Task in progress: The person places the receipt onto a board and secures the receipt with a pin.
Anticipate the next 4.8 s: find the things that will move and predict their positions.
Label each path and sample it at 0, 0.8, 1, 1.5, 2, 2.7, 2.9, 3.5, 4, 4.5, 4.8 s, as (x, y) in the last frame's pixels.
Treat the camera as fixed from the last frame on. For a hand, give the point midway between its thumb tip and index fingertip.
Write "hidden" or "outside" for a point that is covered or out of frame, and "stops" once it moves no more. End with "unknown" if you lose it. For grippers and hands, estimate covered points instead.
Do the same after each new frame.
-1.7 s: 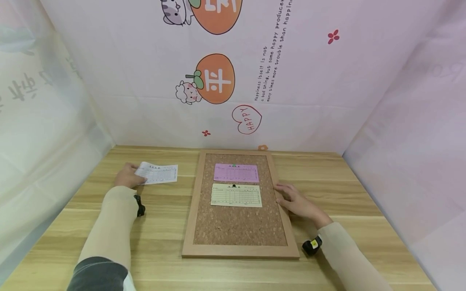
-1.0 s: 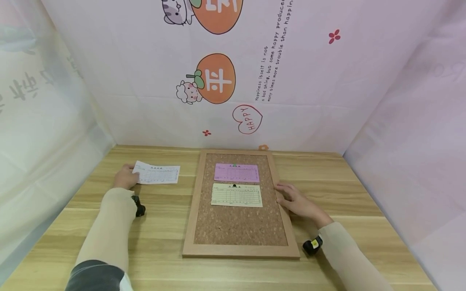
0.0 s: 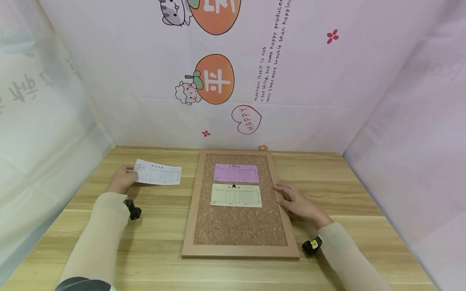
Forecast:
white paper receipt: (157, 173) (161, 169) (162, 168) (172, 169) (186, 175) (208, 183) (212, 186) (222, 191) (229, 195) (235, 198) (238, 200)
left hand: (137, 171) (141, 168) (143, 167) (155, 170) (169, 175) (191, 182) (194, 184) (204, 190) (211, 195) (217, 199) (219, 199)
right hand: (281, 192) (280, 192) (281, 192) (281, 192) (280, 192) (280, 192) (280, 192) (280, 192) (275, 192) (270, 195) (268, 201)

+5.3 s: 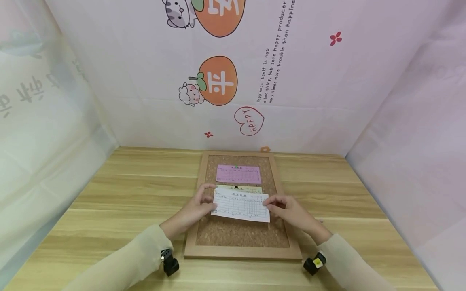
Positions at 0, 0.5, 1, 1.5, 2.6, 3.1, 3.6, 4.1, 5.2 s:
white paper receipt: (241, 205) (241, 211) (241, 220) (240, 223) stops
left hand: (221, 195) (222, 208) (222, 219) (221, 222) stops
right hand: (270, 207) (269, 214) (269, 222) (268, 224) (268, 224) (268, 224) (267, 223) (269, 220) (301, 212)

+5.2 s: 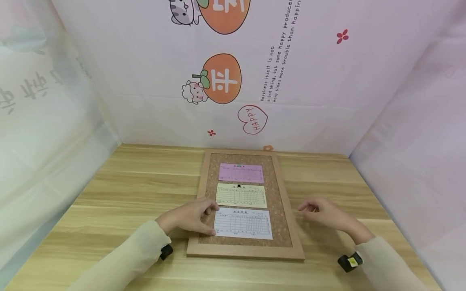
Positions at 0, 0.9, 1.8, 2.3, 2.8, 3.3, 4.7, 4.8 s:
small pink push pin: hidden (322, 218) (323, 221) (321, 220) (314, 216) (304, 214) (268, 206) (264, 204)
right hand: (304, 212) (326, 216) (329, 221) (326, 220) (319, 217) (310, 212) (273, 207) (270, 207)

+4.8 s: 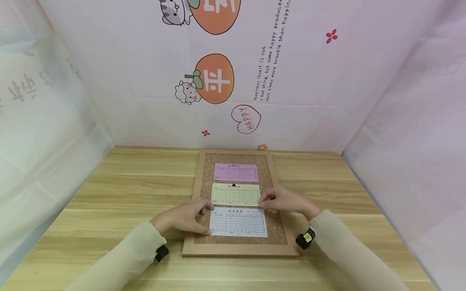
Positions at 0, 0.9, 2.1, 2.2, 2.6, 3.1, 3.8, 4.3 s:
small pink push pin: (259, 203) (242, 207) (236, 208) stops
right hand: (265, 206) (247, 208) (240, 207) stops

